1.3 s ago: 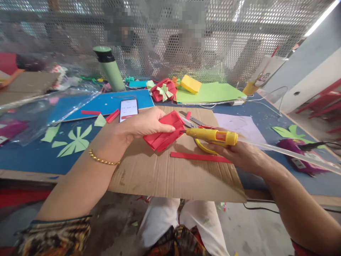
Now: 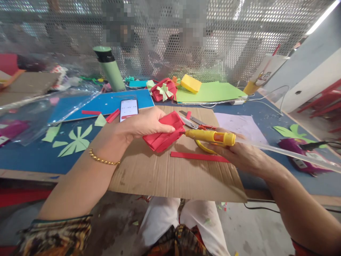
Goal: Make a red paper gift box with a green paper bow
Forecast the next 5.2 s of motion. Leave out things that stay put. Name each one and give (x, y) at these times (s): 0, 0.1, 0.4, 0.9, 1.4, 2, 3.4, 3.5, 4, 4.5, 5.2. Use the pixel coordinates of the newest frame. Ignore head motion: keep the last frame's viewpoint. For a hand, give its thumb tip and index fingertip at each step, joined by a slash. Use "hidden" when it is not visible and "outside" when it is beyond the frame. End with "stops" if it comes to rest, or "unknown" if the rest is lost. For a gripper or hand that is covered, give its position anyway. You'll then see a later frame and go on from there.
red paper box: (164, 132) (164, 132) (164, 132) (162, 130) (159, 126) (158, 125) (162, 141) (162, 141) (162, 140) (161, 141) (165, 145)
yellow hot glue gun: (212, 137) (212, 136) (213, 135) (227, 128) (233, 128) stops
long red paper strip: (201, 157) (201, 157) (201, 157) (201, 157) (201, 157) (198, 169) (202, 136) (203, 136) (201, 137) (201, 138) (195, 140)
left hand: (176, 134)/(169, 133) (176, 135)/(168, 133) (175, 134)/(169, 134) (174, 133)/(169, 132) (169, 127)/(166, 122) (168, 128)/(161, 124) (174, 147)/(169, 146) (175, 147)/(168, 146) (176, 147)/(169, 147) (174, 147)/(169, 148) (174, 149)/(171, 150)
right hand: (205, 144)/(199, 140) (205, 143)/(199, 140) (206, 142)/(202, 140) (216, 135)/(217, 142) (238, 126)/(237, 121) (182, 162)/(188, 161) (187, 141)/(191, 135) (188, 141)/(191, 135) (183, 143)/(187, 136) (180, 144)/(188, 139) (183, 145)/(190, 146)

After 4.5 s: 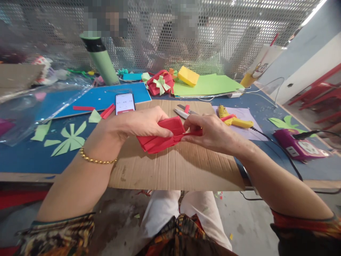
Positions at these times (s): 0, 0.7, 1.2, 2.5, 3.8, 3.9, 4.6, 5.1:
red paper box: (161, 135) (165, 140) (166, 140) (166, 140) (166, 141) (167, 142) (165, 138) (165, 140)
long red paper strip: (201, 132) (196, 133) (194, 135) (194, 135) (204, 124) (204, 126) (199, 135) (200, 136)
right hand: (180, 138)/(188, 133) (182, 139)/(190, 140) (184, 140)/(191, 143) (182, 141)/(190, 143) (179, 143)/(189, 145) (178, 144)/(192, 144) (184, 123)/(188, 131) (183, 140)/(191, 141)

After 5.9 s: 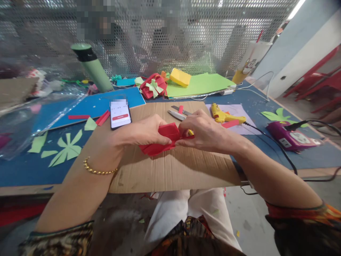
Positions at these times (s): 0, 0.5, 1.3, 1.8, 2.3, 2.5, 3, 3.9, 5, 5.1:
red paper box: (160, 140) (163, 119) (168, 133) (168, 133) (168, 133) (169, 134) (168, 130) (171, 128) (173, 156) (174, 140)
long red paper strip: (191, 137) (188, 60) (201, 78) (202, 77) (198, 76) (200, 75) (187, 74) (159, 68) (190, 110) (187, 103)
left hand: (174, 148)/(165, 146) (179, 111)/(171, 107) (183, 123)/(178, 121) (183, 125)/(179, 123) (184, 125)/(178, 124) (183, 125)/(179, 124) (187, 122)/(180, 116) (182, 114)/(177, 110) (187, 152)/(180, 149) (185, 133)/(178, 130)
right hand: (176, 140)/(184, 140) (177, 112)/(176, 117) (176, 115)/(186, 126) (176, 115)/(188, 127) (173, 120)/(183, 129) (174, 120)/(186, 129) (178, 109)/(186, 125) (178, 123)/(186, 130) (196, 97)/(192, 100) (192, 104)/(190, 108)

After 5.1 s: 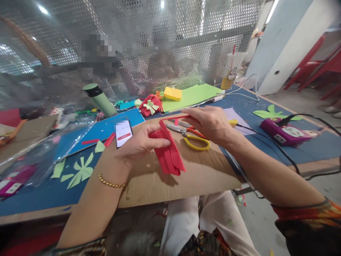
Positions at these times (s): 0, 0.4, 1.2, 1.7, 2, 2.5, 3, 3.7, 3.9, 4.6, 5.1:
red paper box: (167, 151) (163, 129) (159, 124) (167, 123) (167, 130) (172, 138) (169, 137) (166, 138) (165, 138) (168, 140) (168, 140)
long red paper strip: (178, 117) (170, 119) (167, 116) (170, 114) (173, 123) (172, 130) (173, 124) (172, 122) (172, 122) (173, 126) (169, 127)
left hand: (175, 144)/(171, 142) (160, 117)/(156, 115) (155, 111)/(152, 109) (160, 115)/(156, 108) (177, 131)/(174, 125) (167, 131)/(175, 124) (166, 131)/(168, 133) (165, 128)/(169, 129) (164, 127)/(168, 129) (169, 129)/(171, 129) (169, 129)/(171, 130)
right hand: (182, 117)/(183, 119) (181, 126)/(175, 131) (173, 128)/(173, 128) (184, 125)/(183, 127) (181, 130)/(182, 133) (181, 136)/(184, 138) (178, 134)/(172, 127) (176, 132)/(176, 131) (176, 133)/(176, 132) (180, 123)/(178, 114) (175, 126)/(174, 124)

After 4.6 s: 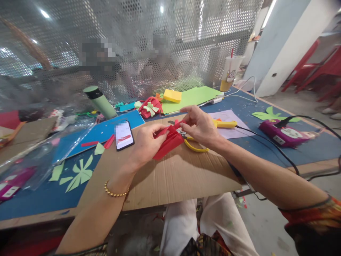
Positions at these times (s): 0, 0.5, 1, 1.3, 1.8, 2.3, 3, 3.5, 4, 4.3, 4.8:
red paper box: (168, 142) (168, 142) (167, 143) (169, 145) (167, 146) (165, 146) (165, 148) stops
yellow hot glue gun: (222, 124) (222, 124) (222, 124) (222, 124) (222, 124) (222, 124) (214, 122) (209, 118) (207, 139) (203, 139) (200, 138)
long red paper strip: (173, 128) (169, 129) (167, 130) (166, 133) (166, 134) hidden hidden hidden hidden hidden hidden
left hand: (169, 131)/(171, 131) (169, 131)/(171, 131) (168, 132)/(173, 131) (170, 135)/(176, 134) (170, 135)/(173, 138) (170, 135)/(171, 137) (166, 141)/(170, 138) (164, 141)/(168, 142) (162, 141)/(169, 136) (163, 142)/(170, 137) (163, 142)/(172, 141)
right hand: (180, 125)/(178, 115) (175, 128)/(174, 126) (171, 128)/(171, 131) (169, 135)/(174, 130) (172, 134)/(172, 133) (213, 97)/(204, 94) (224, 124)/(221, 119) (210, 125)/(207, 120) (208, 143)/(201, 141) (203, 145)/(201, 145) (199, 143)/(200, 143)

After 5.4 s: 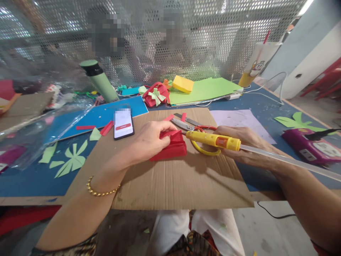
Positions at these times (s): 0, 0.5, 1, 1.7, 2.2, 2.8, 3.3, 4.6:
red paper box: (169, 146) (170, 146) (170, 146) (169, 145) (167, 151) (172, 156) (169, 151) (163, 145)
yellow hot glue gun: (215, 140) (213, 141) (214, 140) (231, 130) (240, 125) (246, 126) stops
small red paper scrap: (169, 117) (169, 117) (169, 117) (169, 117) (169, 117) (169, 119) (180, 125) (183, 130)
left hand: (165, 138)/(177, 138) (166, 138)/(177, 137) (166, 138)/(176, 138) (165, 136)/(175, 135) (166, 142)/(169, 136) (167, 145)/(173, 143) (164, 141)/(172, 138) (161, 138)/(175, 125)
right hand: (213, 148)/(216, 147) (213, 149)/(207, 145) (214, 149)/(213, 147) (227, 135)/(232, 139) (247, 126)/(247, 120) (167, 123)/(166, 124) (184, 127)/(179, 131) (183, 134)/(185, 131)

